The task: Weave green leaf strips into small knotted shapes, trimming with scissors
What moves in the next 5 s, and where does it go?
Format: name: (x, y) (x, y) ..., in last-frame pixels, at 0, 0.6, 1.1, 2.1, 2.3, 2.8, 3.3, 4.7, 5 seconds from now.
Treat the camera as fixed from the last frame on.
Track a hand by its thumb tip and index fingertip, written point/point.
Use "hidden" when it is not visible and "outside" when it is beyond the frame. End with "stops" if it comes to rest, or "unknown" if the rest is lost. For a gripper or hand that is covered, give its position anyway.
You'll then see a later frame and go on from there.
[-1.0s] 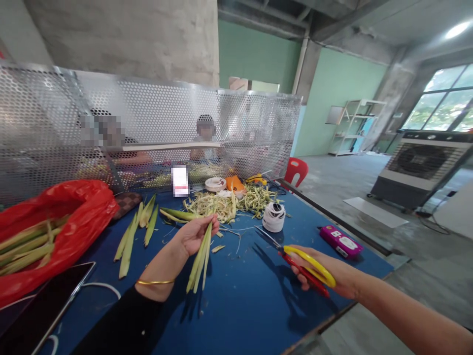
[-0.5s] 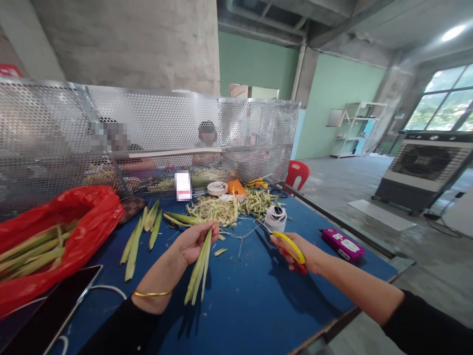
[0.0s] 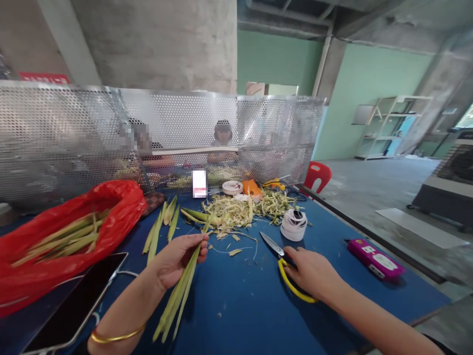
bundle of green leaf strips: (182, 286) (188, 287) (186, 290) (205, 294) (201, 293) (160, 303) (202, 276) (161, 294) (161, 300)
piece of thin pale string: (218, 249) (219, 245) (219, 241) (225, 250) (222, 247) (224, 259) (225, 246) (218, 246) (217, 251)
left hand: (207, 238)/(207, 238) (212, 246)/(211, 250) (210, 244)/(210, 248) (224, 249)/(223, 255) (219, 246)/(219, 249) (222, 268)/(226, 277) (220, 251)/(222, 259) (214, 250)/(220, 255) (212, 252)/(219, 256)
right hand: (288, 266)/(286, 258) (208, 264)/(208, 263) (230, 234)/(227, 244) (227, 242)/(226, 253) (227, 241)/(228, 250) (229, 254)/(228, 262) (230, 244)/(234, 252) (227, 244)/(228, 251) (220, 258)/(220, 269)

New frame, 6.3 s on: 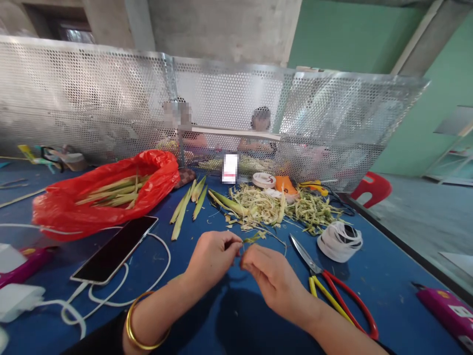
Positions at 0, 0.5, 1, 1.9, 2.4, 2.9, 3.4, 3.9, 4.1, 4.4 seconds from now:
bundle of green leaf strips: (250, 241) (254, 239) (176, 275) (248, 237) (246, 264) (243, 299) (246, 309) (248, 312) (249, 314) (251, 323)
left hand: (238, 246)/(245, 252) (245, 246)/(247, 251) (237, 248)/(244, 256) (245, 245)/(246, 249) (238, 243)/(243, 248) (242, 248)/(251, 241) (240, 257)/(246, 254) (239, 260)/(243, 262) (237, 258)/(240, 264) (235, 258)/(237, 263)
right hand: (247, 265)/(245, 279) (256, 246)/(257, 254) (248, 259)/(246, 273) (253, 253)/(247, 263) (252, 255)/(242, 258) (255, 248)/(253, 259) (248, 252)/(249, 260) (249, 253)/(250, 262) (253, 254)/(250, 260) (248, 261)/(245, 268)

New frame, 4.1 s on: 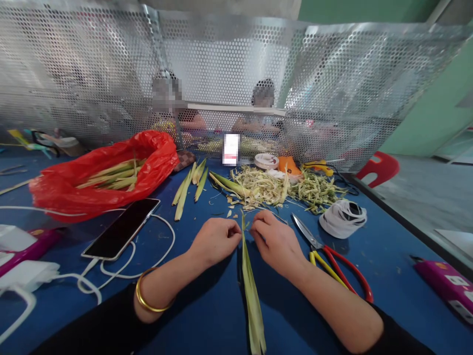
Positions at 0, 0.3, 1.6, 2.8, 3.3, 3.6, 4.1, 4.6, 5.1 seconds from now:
left hand: (238, 235)/(241, 241) (236, 235)/(238, 240) (246, 240)/(246, 237) (247, 245)/(245, 244) (249, 244)/(247, 243) (250, 241)/(245, 239) (247, 236)/(240, 234) (246, 238)/(239, 235) (247, 240)/(240, 236)
right hand: (254, 231)/(251, 237) (249, 238)/(246, 245) (248, 237)/(251, 244) (248, 237)/(244, 240) (247, 229)/(251, 235) (250, 225)/(253, 220) (249, 244)/(243, 243) (249, 245)/(245, 242) (253, 233)/(243, 225)

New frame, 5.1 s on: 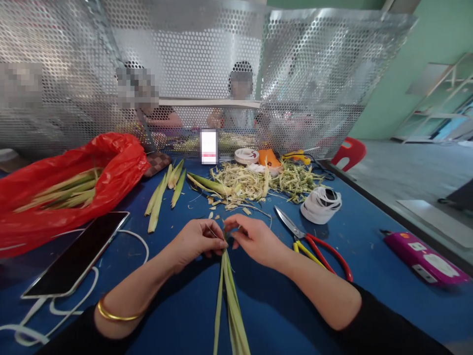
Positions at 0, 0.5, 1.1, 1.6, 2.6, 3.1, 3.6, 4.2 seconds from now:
bundle of green leaf strips: (229, 294) (225, 291) (214, 288) (217, 287) (257, 292) (254, 283) stops
piece of thin pale string: (226, 239) (223, 236) (227, 237) (230, 233) (230, 235) (230, 230) (232, 228) (230, 235)
left hand: (229, 246)/(222, 242) (220, 240)/(224, 240) (225, 237)/(221, 240) (225, 236)/(223, 240) (227, 237)/(223, 241) (225, 232)/(223, 236) (226, 232)/(225, 236) (221, 236)/(216, 243)
right hand: (235, 237)/(224, 231) (234, 241)/(222, 237) (232, 242)/(222, 242) (234, 235)/(228, 231) (228, 242)/(227, 237) (231, 233)/(233, 233) (238, 222)/(240, 225) (239, 223)/(244, 228)

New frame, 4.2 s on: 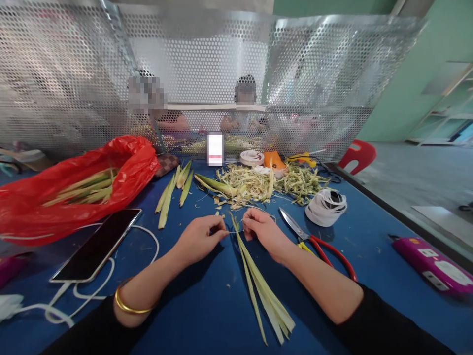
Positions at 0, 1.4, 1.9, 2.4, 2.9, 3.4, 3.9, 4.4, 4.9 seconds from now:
bundle of green leaf strips: (256, 277) (258, 288) (258, 286) (256, 286) (254, 284) (255, 287) (255, 287) (254, 285) (256, 277)
left hand: (226, 232)/(221, 239) (237, 239)/(238, 236) (240, 235)/(236, 237) (235, 231)/(233, 230) (234, 233)/(232, 233) (233, 234)/(232, 232) (226, 234)/(233, 232) (230, 230)/(233, 232) (229, 234)/(230, 240)
right hand: (243, 220)/(248, 225) (236, 225)/(237, 233) (239, 225)/(233, 221) (238, 230)/(240, 236) (241, 224)/(236, 222) (235, 239)/(232, 229) (236, 239)/(232, 228) (234, 236)/(233, 235) (245, 220)/(248, 224)

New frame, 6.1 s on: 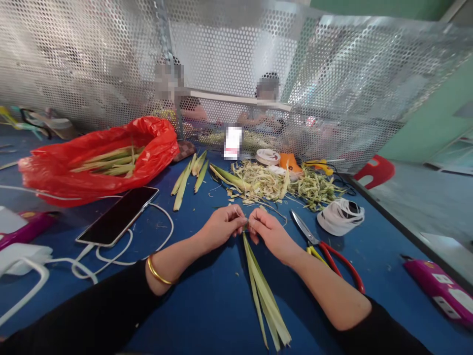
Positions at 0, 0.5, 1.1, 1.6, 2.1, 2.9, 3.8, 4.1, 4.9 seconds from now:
scissors with red and yellow handles: (319, 246) (319, 246) (319, 246) (319, 246) (317, 246) (279, 273) (267, 260) (266, 259) (291, 246)
bundle of green leaf strips: (259, 282) (256, 275) (219, 258) (211, 253) (211, 250) (210, 245) (213, 244) (213, 245) (226, 218)
piece of thin pale string: (246, 223) (245, 219) (250, 212) (241, 224) (238, 220) (234, 215) hidden hidden hidden
left hand: (251, 219)/(245, 223) (250, 215)/(245, 214) (248, 217)/(244, 217) (245, 210)/(233, 218) unknown
right hand: (249, 218)/(255, 229) (246, 222)/(250, 231) (258, 210)/(255, 216) (246, 247)/(236, 248) (329, 266)/(324, 247) (319, 274)/(263, 273) (292, 250)/(246, 257) (289, 252)/(245, 255) (298, 262)/(293, 238)

